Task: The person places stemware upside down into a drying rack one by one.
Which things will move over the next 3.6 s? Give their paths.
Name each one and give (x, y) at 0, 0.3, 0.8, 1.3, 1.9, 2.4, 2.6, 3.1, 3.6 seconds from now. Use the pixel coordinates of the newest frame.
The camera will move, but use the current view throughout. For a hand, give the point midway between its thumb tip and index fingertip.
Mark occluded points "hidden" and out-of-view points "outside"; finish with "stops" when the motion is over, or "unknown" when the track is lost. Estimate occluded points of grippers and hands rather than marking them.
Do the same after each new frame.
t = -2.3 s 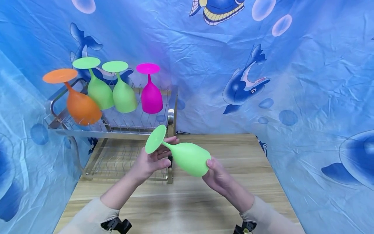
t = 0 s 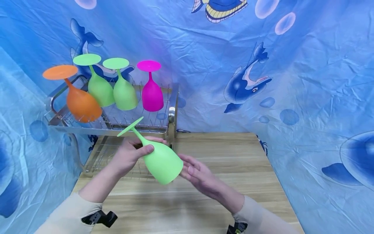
green plastic wine glass: (157, 157) (141, 145) (117, 108) (107, 90) (106, 93) (109, 98) stops
left hand: (155, 144) (140, 134) (118, 99) (108, 78) (100, 90) (103, 97) (103, 97) (104, 99) (102, 94)
right hand: (177, 161) (184, 139) (170, 111) (167, 107) stops

